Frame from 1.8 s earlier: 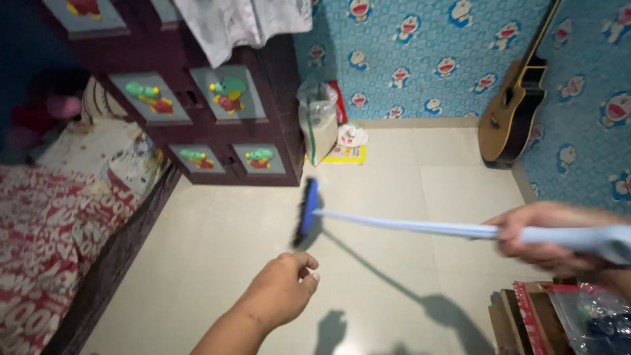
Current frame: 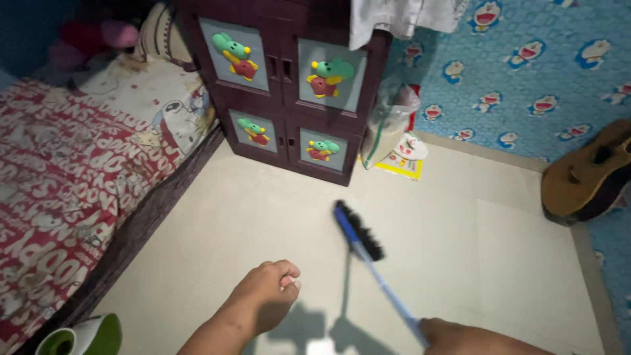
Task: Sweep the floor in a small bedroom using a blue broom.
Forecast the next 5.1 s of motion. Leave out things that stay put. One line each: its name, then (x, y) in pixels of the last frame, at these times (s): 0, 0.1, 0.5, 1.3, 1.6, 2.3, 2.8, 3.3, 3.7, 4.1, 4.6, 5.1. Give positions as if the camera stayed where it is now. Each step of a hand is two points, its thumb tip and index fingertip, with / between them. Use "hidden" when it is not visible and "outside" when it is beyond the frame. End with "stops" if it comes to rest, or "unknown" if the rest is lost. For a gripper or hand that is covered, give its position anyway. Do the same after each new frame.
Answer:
blue broom with black bristles: hidden hidden (336, 236) (267, 243) (308, 198) (253, 201) (270, 214) (248, 198) (300, 244) (240, 246) (463, 299) (384, 306)
left hand: (294, 284)/(294, 276) (285, 285)/(285, 278) (246, 296)/(246, 284) (203, 312)/(204, 299) (207, 303)/(206, 293) (199, 280)/(197, 271) (147, 276)/(151, 266) (115, 254)/(129, 248) (142, 260)/(152, 255) (183, 263)/(186, 253) (296, 289)/(296, 278) (321, 304)/(317, 294)

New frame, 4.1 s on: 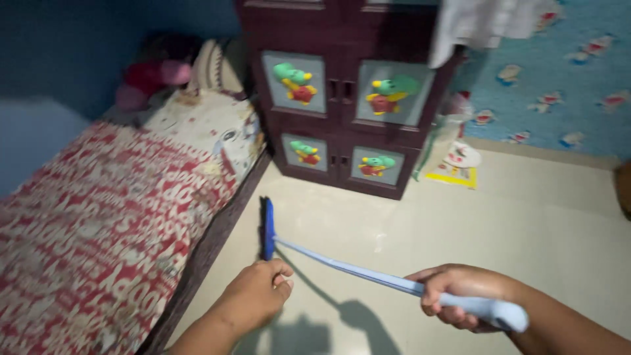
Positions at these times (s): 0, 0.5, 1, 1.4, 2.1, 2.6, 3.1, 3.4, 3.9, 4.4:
blue broom with black bristles: (335, 264) (577, 314) (485, 323) (543, 315) outside (575, 345) outside (479, 352) outside outside
left hand: (289, 283)/(286, 274) (408, 307)/(400, 296) (435, 323)/(424, 311) (479, 320)/(465, 307) (495, 354)/(479, 338) outside/(465, 346) outside outside outside outside
right hand: (434, 306)/(405, 290) outside outside outside outside outside outside outside outside outside

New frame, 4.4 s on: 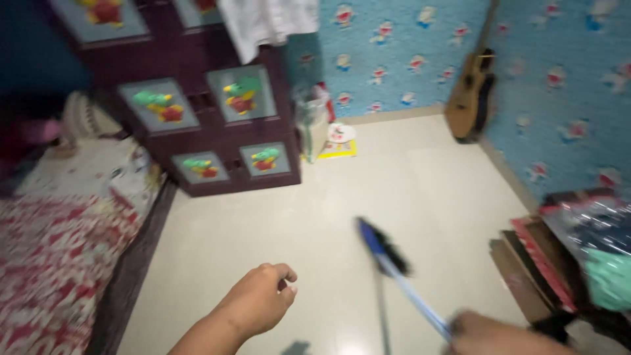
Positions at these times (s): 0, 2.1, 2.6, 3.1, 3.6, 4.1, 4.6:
blue broom with black bristles: (402, 282) hidden (457, 249) (440, 286) (301, 289) (433, 279) (281, 323)
left hand: (293, 289)/(291, 281) (396, 330)/(385, 319) (379, 325)/(370, 314) (305, 348)/(302, 337) (268, 345)/(269, 334) (249, 352)/(252, 341) (251, 345)/(252, 333)

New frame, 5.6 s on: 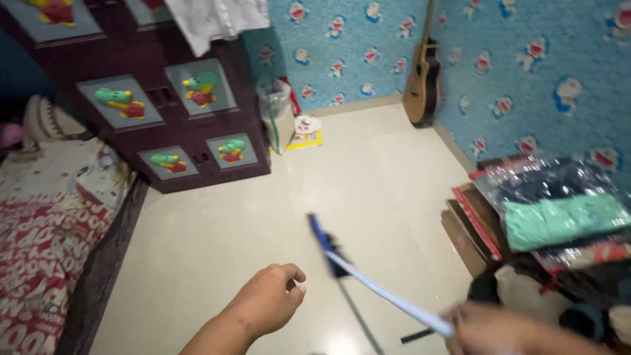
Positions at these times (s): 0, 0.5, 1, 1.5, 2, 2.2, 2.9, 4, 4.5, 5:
blue broom with black bristles: (370, 283) (466, 257) (386, 282) (482, 269) (386, 297) (389, 284) (393, 319) (367, 335) (377, 320) (466, 351)
left hand: (300, 290)/(298, 282) (325, 285)/(322, 277) (336, 284)/(330, 276) (344, 297)/(339, 287) (345, 301)/(341, 291) (337, 300)/(334, 287) (281, 340)/(280, 330) outside/(248, 354) (286, 354)/(288, 338) outside/(315, 340)
right hand: (458, 345)/(450, 334) (572, 323)/(549, 308) (488, 338)/(484, 340) (588, 351)/(563, 332) (489, 354)/outside (532, 325)/(526, 335) outside outside outside outside

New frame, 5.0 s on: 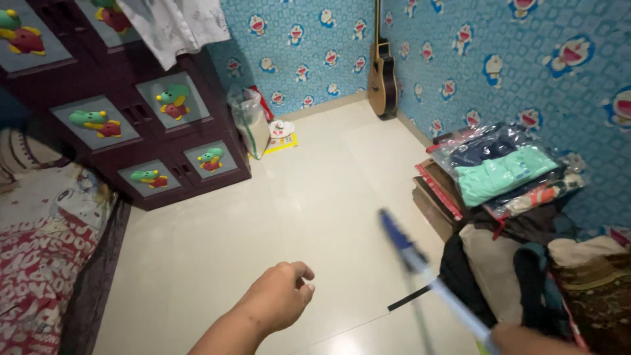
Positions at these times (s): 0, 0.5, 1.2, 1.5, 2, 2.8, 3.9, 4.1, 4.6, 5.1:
blue broom with black bristles: (441, 289) (395, 253) (338, 284) (271, 280) (311, 248) (242, 270) (192, 261) (214, 239) (219, 281) (182, 258)
left hand: (309, 287)/(307, 279) (327, 282)/(322, 272) (267, 300)/(266, 292) (259, 294)/(260, 281) (339, 237)/(351, 229) (301, 258)/(306, 252) (260, 241)/(260, 234) (261, 224)/(266, 214) (271, 269)/(279, 264) (244, 221)/(248, 221)
right hand: (491, 338)/(485, 327) (519, 270)/(508, 273) (381, 350)/(380, 342) (345, 305)/(329, 303) (303, 235)/(310, 253) (321, 234)/(342, 228) (260, 196)/(276, 199) (201, 213)/(221, 206) (255, 244)/(271, 247) (234, 182)/(251, 186)

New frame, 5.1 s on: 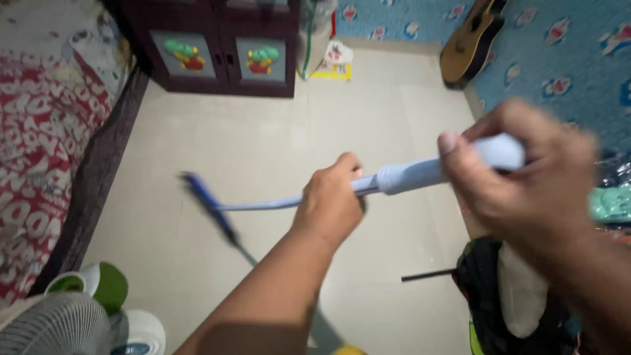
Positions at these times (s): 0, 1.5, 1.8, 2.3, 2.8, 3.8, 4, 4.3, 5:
blue broom with black bristles: (288, 202) (434, 206) (413, 206) (511, 162) (350, 160) (309, 147) (358, 104) (473, 88) (467, 92)
left hand: (357, 176)/(356, 176) (459, 202)/(464, 197) (450, 213)/(456, 204) (520, 179)/(516, 168) (392, 168)/(396, 168) (358, 153)/(355, 158) (411, 111)/(407, 116) (475, 112)/(481, 110) (517, 109)/(508, 97)
right hand: (441, 141)/(460, 154) (548, 160)/(575, 173) (574, 188)/(575, 193) (563, 151)/(603, 153) (477, 145)/(488, 151) (418, 130)/(435, 131) (497, 64)/(513, 72) (519, 56)/(551, 55) (613, 51)/(620, 63)

